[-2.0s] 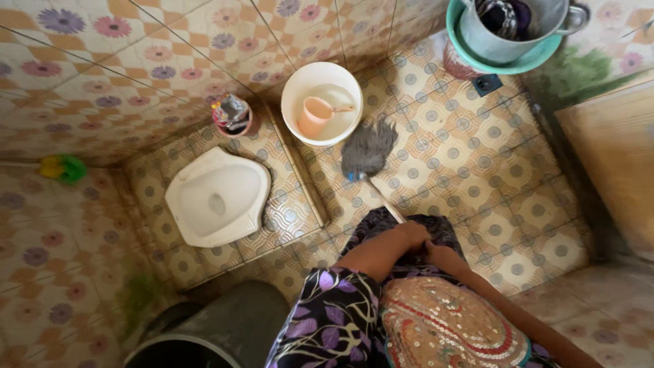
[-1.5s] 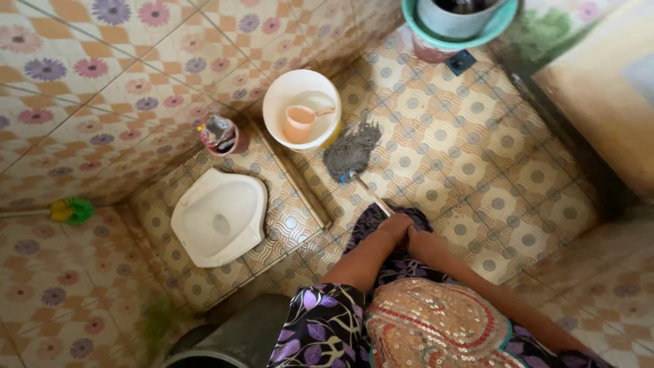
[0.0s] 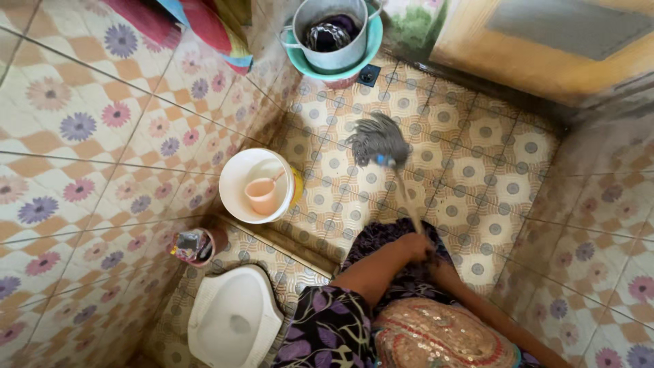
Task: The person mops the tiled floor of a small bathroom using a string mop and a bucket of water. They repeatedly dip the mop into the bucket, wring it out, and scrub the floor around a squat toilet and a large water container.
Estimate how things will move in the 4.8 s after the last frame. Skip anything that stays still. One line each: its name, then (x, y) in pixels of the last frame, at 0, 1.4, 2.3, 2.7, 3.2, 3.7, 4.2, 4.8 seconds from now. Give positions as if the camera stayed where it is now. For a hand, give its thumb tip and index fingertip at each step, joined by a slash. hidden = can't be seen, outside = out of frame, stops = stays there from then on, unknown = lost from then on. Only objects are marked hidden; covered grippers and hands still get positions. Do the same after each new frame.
grey string mop with long handle: (386, 155) (367, 130) (322, 84) outside (307, 69) (296, 41) (293, 41) (294, 87)
left hand: (428, 258)/(437, 253) (334, 159)/(327, 155) (311, 11)/(305, 7) outside outside outside outside (331, 68)/(330, 62)
right hand: (422, 255)/(425, 255) (420, 143)/(428, 145) outside outside outside outside outside (281, 51)/(293, 67)

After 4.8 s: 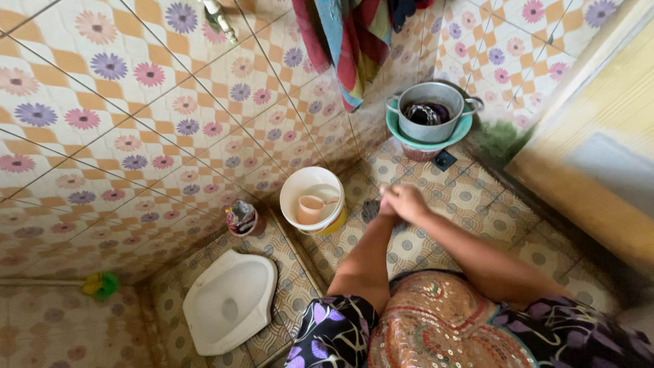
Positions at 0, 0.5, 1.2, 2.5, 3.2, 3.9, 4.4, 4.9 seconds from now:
grey string mop with long handle: (374, 213) (369, 228) (382, 225) (368, 215) (343, 255) (325, 232) (323, 260) (314, 272)
left hand: (410, 206)/(410, 200) (409, 236)/(406, 227) (425, 253)/(420, 246) (412, 284)/(418, 272) (407, 320)/(413, 313) (378, 310)/(376, 299) (395, 298)/(398, 299) (385, 313)/(375, 309)
right hand: (383, 189)/(386, 204) (390, 220)/(385, 214) (413, 240)/(413, 225) (412, 279)/(417, 281) (398, 318)/(402, 317) (377, 284)/(378, 270) (382, 318)/(388, 311) (358, 317)/(367, 318)

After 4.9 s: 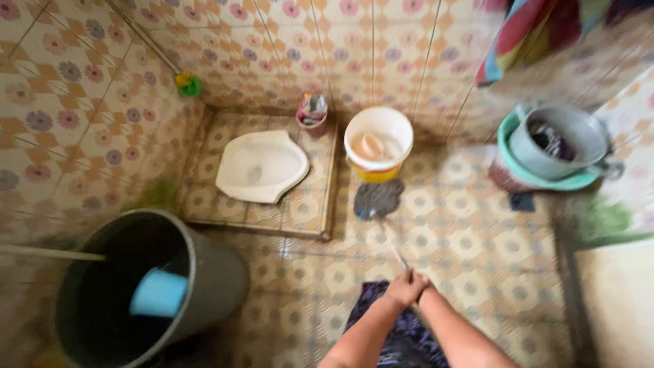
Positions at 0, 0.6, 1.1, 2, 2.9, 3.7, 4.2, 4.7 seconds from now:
grey string mop with long handle: (375, 209) (431, 212) (424, 186) (371, 174) (366, 178) (414, 207) (416, 184) (425, 207)
left hand: (426, 279)/(410, 270) (491, 307)/(487, 306) (467, 276)/(462, 273) (413, 236)/(411, 236) (406, 243)/(405, 243) (458, 293)/(457, 292) (475, 267)/(459, 255) (460, 297)/(447, 295)
right hand: (394, 267)/(397, 272) (435, 274)/(437, 280) (426, 261)/(428, 266) (388, 238)/(390, 242) (384, 244)/(385, 245) (428, 273)/(429, 273) (436, 263)/(438, 263) (434, 266)/(435, 265)

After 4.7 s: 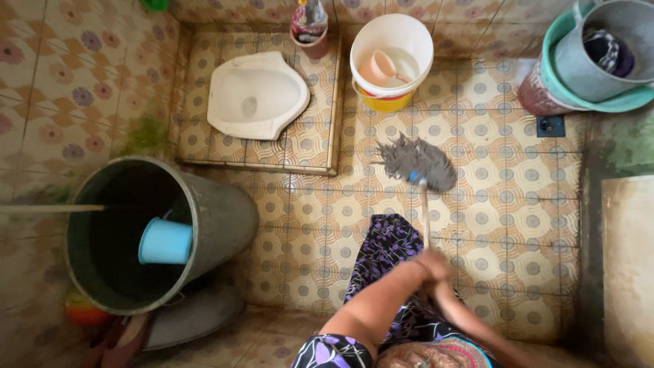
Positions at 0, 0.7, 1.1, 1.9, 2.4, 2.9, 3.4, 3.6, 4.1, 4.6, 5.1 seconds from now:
grey string mop with long handle: (422, 177) (422, 168) (423, 178) (411, 162) (412, 155) (381, 163) (411, 177) (431, 178) (393, 186) (364, 199) (331, 179)
left hand: (456, 272)/(443, 268) (465, 263)/(450, 252) (453, 263)/(448, 260) (430, 246)/(448, 233) (436, 226)/(439, 224) (412, 230)/(421, 219) (491, 238)/(490, 230) (491, 222)/(491, 217) (441, 220)/(438, 213) (419, 231)/(416, 222) (404, 192)/(402, 182)
right hand: (430, 240)/(431, 238) (444, 268)/(444, 266) (442, 270)/(438, 265) (426, 252)/(427, 245) (431, 239)/(434, 230) (415, 238)/(414, 229) (512, 246)/(497, 229) (503, 219)/(507, 207) (441, 212)/(438, 213) (411, 228)/(410, 226) (388, 186)/(394, 196)

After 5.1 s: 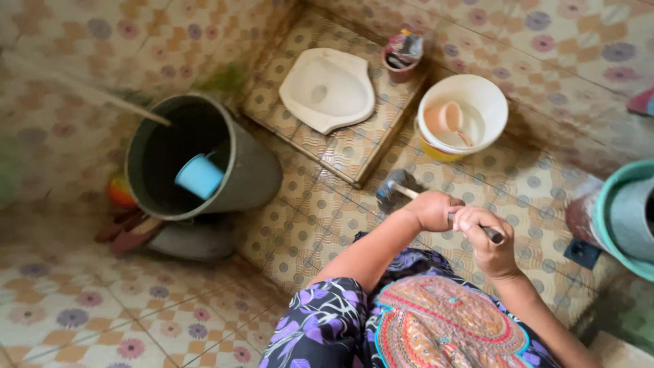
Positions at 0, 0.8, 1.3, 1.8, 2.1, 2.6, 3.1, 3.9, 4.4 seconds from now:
grey string mop with long handle: (400, 189) (304, 146) (278, 131) (275, 123) (265, 112) (289, 95) (324, 36) (303, 50) (265, 104)
left hand: (461, 225)/(461, 214) (372, 165)/(374, 158) (338, 135)/(337, 124) (335, 124)/(337, 118) (326, 111)/(330, 104) (355, 101)/(358, 94) (401, 63)/(407, 53) (366, 77)/(370, 75) (329, 98)/(333, 96)
right hand: (466, 221)/(467, 233) (351, 158)/(349, 171) (303, 117)/(305, 127) (287, 96)/(291, 105) (269, 76)/(277, 86) (329, 64)/(325, 70) (364, 11)/(364, 17) (313, 54)/(317, 63) (269, 62)/(278, 75)

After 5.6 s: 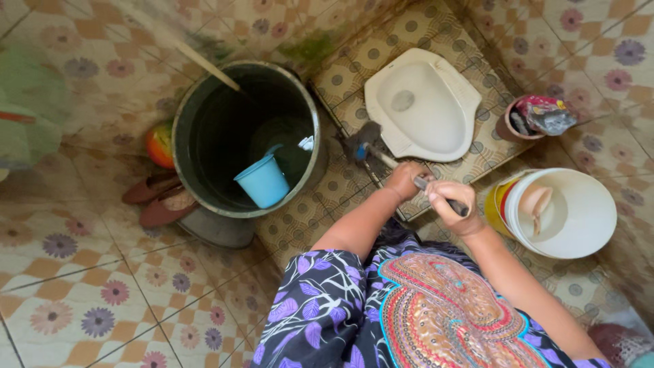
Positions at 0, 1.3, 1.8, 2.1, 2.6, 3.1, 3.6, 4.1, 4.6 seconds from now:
grey string mop with long handle: (370, 150) (416, 176) (423, 163) (479, 174) (535, 162) (468, 182) (390, 175) (366, 158) (397, 169)
left hand: (429, 180)/(431, 178) (483, 206)/(488, 204) (507, 205)/(517, 203) (559, 221)/(570, 218) (589, 218)/(598, 215) (531, 210)/(540, 206) (455, 192)/(462, 188) (412, 190)/(417, 189) (489, 222)/(504, 215)
right hand: (434, 195)/(435, 201) (548, 200)/(546, 217) (579, 204)/(573, 221) (637, 222)/(619, 238) (642, 227)/(628, 226) (586, 206)/(575, 218) (500, 189)/(495, 203) (439, 210)/(435, 220) (554, 249)/(540, 267)

